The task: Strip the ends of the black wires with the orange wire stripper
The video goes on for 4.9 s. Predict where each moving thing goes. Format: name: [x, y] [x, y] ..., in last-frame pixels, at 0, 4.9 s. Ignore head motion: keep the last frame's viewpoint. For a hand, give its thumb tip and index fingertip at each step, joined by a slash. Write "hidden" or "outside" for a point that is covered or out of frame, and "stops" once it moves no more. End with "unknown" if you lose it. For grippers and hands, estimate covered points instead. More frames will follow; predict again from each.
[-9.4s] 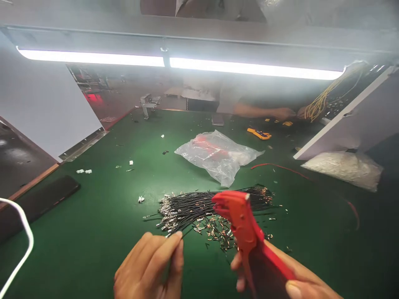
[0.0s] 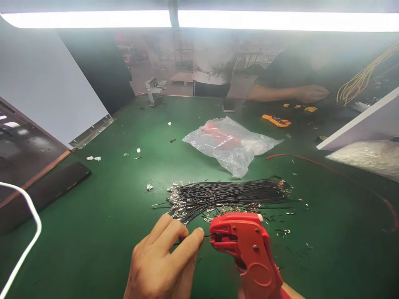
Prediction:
black wire with metal terminal: [204, 236] [219, 246]
left hand: [186, 237]/[201, 235] [203, 255]/[214, 266]

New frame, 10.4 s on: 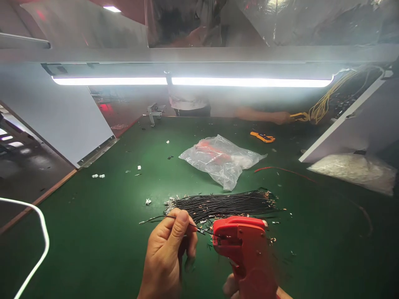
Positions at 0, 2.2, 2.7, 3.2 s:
orange wire stripper: [251, 253] hidden hidden [259, 220]
black wire with metal terminal: [177, 218] [182, 221] [182, 221] [201, 231]
left hand: [189, 208]/[192, 235] [202, 218]/[196, 246] [202, 216]/[195, 242] [209, 232]/[205, 255]

